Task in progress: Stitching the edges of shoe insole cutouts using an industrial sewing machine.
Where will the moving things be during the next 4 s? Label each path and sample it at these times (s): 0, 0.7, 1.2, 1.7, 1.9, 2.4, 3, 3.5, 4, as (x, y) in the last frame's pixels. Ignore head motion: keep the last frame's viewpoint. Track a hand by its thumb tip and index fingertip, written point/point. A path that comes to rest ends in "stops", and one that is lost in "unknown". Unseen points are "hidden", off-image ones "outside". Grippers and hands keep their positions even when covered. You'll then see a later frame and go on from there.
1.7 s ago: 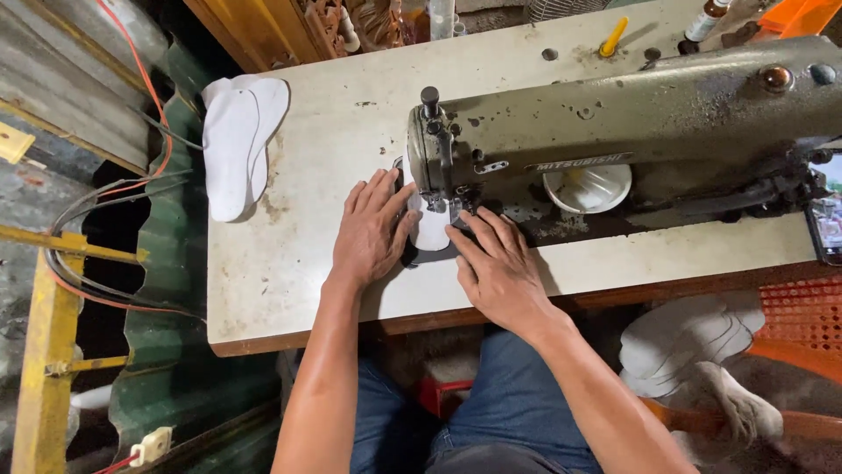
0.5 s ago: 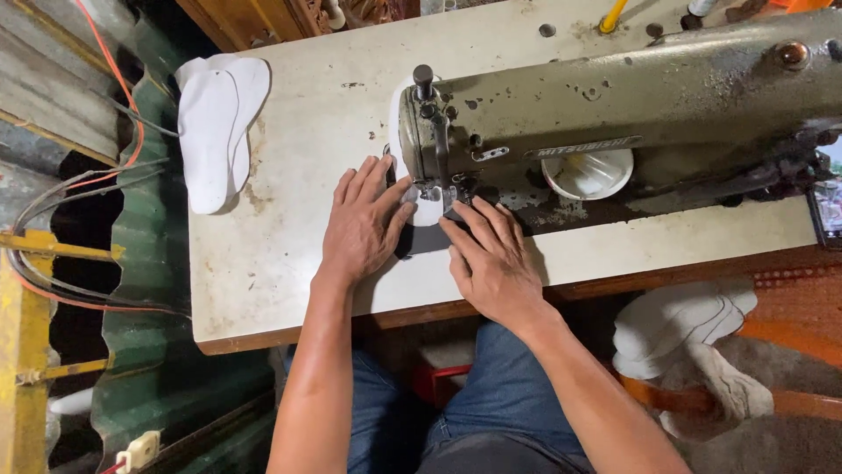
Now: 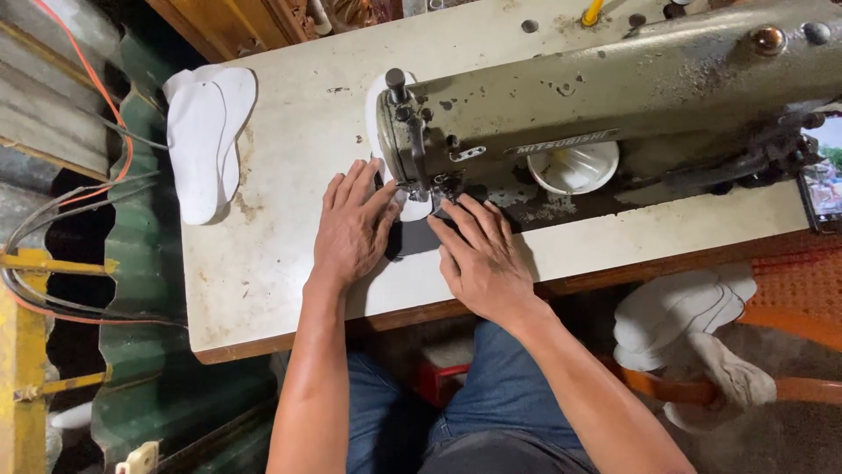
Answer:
white shoe insole cutout: (392, 155) (361, 158) (355, 199) (377, 236) (387, 241) (409, 261) (416, 258) (415, 252) (419, 247)
left hand: (398, 208)/(397, 187) (406, 219)/(391, 198) (404, 238)/(389, 212) (404, 256)/(392, 232) (410, 271)/(398, 245) (431, 330)/(417, 296) (427, 349)/(418, 318) (414, 346)/(408, 314) (413, 334)/(407, 309)
right hand: (446, 249)/(431, 223) (455, 249)/(441, 223) (458, 250)/(444, 225) (458, 251)/(446, 226) (458, 252)/(447, 227) (457, 251)/(445, 223) (453, 249)/(442, 224) (451, 250)/(442, 225) (456, 256)/(450, 228)

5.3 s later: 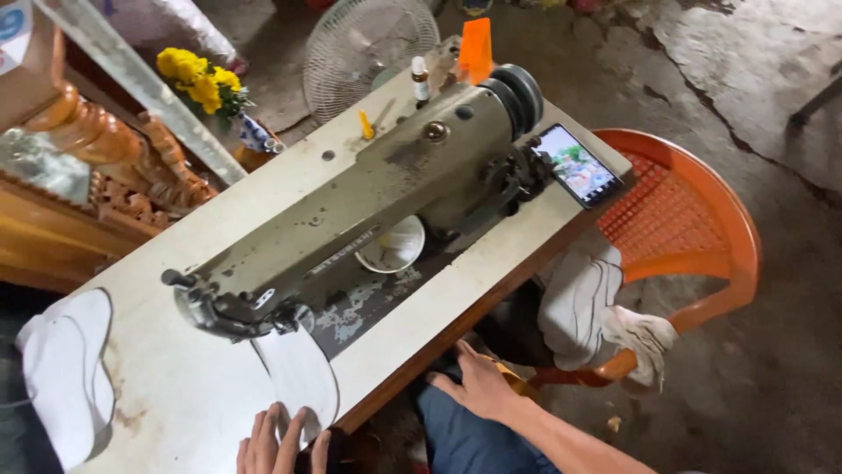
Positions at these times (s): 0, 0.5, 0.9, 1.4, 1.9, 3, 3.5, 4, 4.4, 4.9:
white shoe insole cutout: (292, 363) (287, 357) (289, 357) (285, 351) (288, 346) hidden hidden (281, 346) (287, 347) (266, 337)
left hand: (327, 430)/(305, 415) (323, 429)/(290, 393) (326, 423)/(290, 390) (315, 416)/(284, 383) (316, 408)/(281, 381) unknown
right hand: (432, 376)/(441, 342) (439, 403)/(432, 385) (552, 207)/(561, 179) (553, 188)/(566, 150) (552, 201)/(582, 169) (334, 333)/(324, 315) (336, 342)/(320, 316) (333, 356)/(315, 325) (332, 359)/(314, 323) (428, 344)/(420, 340)

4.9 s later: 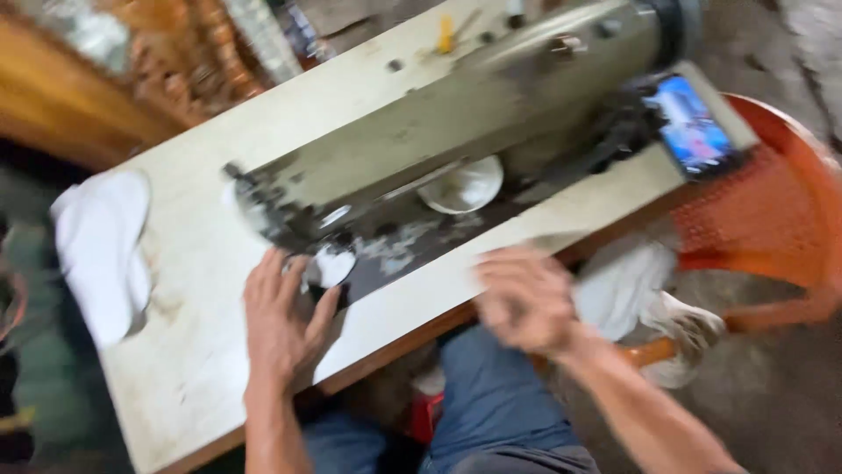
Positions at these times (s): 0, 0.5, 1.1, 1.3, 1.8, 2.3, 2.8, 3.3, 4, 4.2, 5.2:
white shoe insole cutout: (309, 253) (264, 240) (265, 263) (268, 267) (268, 281) (313, 303) (339, 312) (336, 306) (334, 296) stops
left hand: (334, 292)/(308, 262) (318, 285)/(306, 260) (328, 290)/(296, 262) (327, 288)/(300, 268) (322, 290)/(297, 275) (344, 322)/(323, 304) (353, 346)/(336, 317) (336, 328)/(310, 302) (335, 330)/(313, 303) (336, 329)/(313, 303) (367, 344)/(331, 309)
right hand: (489, 295)/(480, 288) (715, 123)/(738, 83) (710, 96)/(733, 66) (741, 87)/(751, 63) (474, 278)/(473, 264) (380, 286)/(368, 265) (387, 284)/(371, 265) (372, 310)/(359, 287) (370, 316)/(358, 292) (371, 317)/(360, 292) (381, 305)/(366, 286)

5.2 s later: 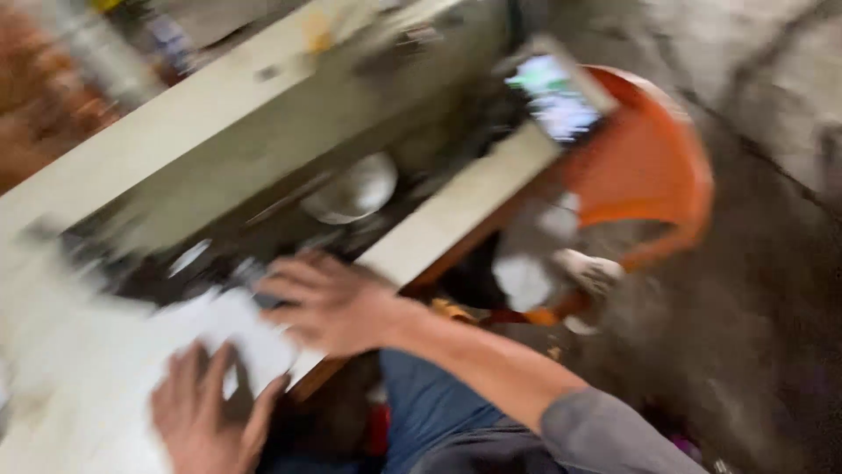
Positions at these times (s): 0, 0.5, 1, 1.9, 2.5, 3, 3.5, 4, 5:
white shoe insole cutout: (230, 329) (246, 316) (242, 320) (225, 319) (227, 308) (224, 306) (212, 305) (196, 301) (168, 374)
right hand: (285, 333)/(265, 317) (285, 318)/(263, 309) (287, 328)/(261, 308) (276, 327)/(261, 305) (278, 326)/(270, 305) (278, 325)/(267, 304) (274, 329)/(256, 302) (274, 328)/(257, 303) (263, 328)/(248, 298)

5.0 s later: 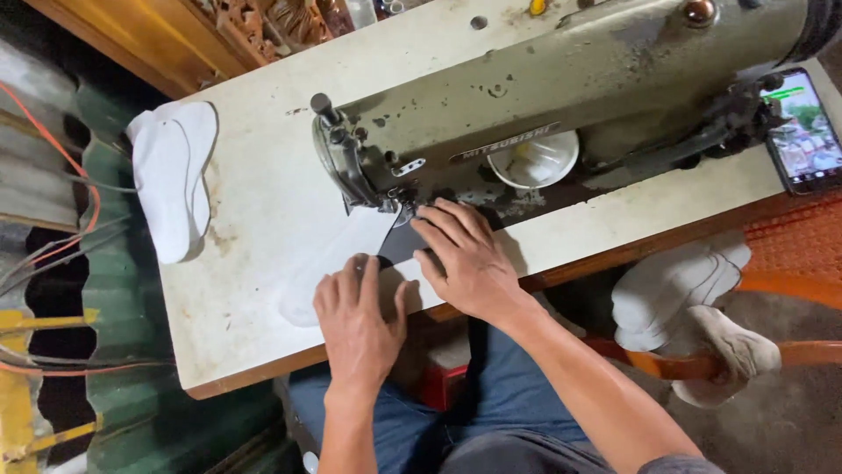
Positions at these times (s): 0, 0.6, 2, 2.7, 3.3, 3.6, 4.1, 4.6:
white shoe insole cutout: (337, 257) (385, 256) (384, 250) (381, 239) (378, 236) (380, 232) (400, 229) (384, 226)
left hand: (406, 284)/(376, 258) (418, 315)/(401, 281) (396, 331)/(382, 299) (392, 315)/(373, 280) (391, 307)/(373, 270) (399, 292)/(376, 264) unknown
right hand: (418, 251)/(414, 220) (432, 244)/(418, 221) (426, 250)/(412, 234) (426, 250)/(412, 235) (430, 257)/(414, 235) (431, 255)/(418, 235) (430, 257)/(424, 242) (444, 252)/(436, 237)

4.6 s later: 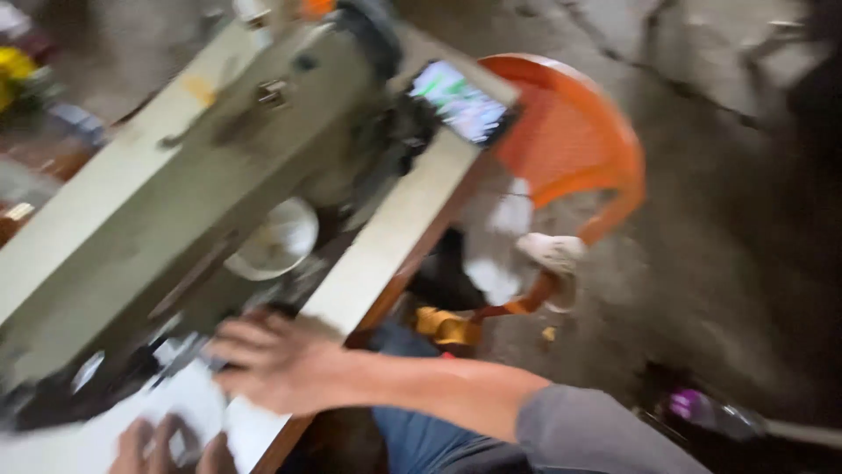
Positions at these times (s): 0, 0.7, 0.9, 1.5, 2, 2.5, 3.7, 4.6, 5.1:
white shoe insole cutout: (164, 402) (145, 411) (148, 408) (147, 393) (133, 389) (108, 384) (101, 446) outside (184, 451)
left hand: (224, 443)/(216, 440) (210, 431)/(157, 415) (210, 426)/(157, 411) (131, 405)/(110, 368) (131, 402)/(106, 374) (120, 396)/(94, 382) (148, 471)/(100, 466) outside outside
right hand: (239, 386)/(223, 377) (223, 401)/(203, 391) (220, 402)/(202, 391) (216, 405)/(201, 388) (216, 407)/(199, 390) (216, 417)/(203, 387) (213, 425)/(199, 384) (219, 426)/(195, 386) (215, 422)/(195, 392)

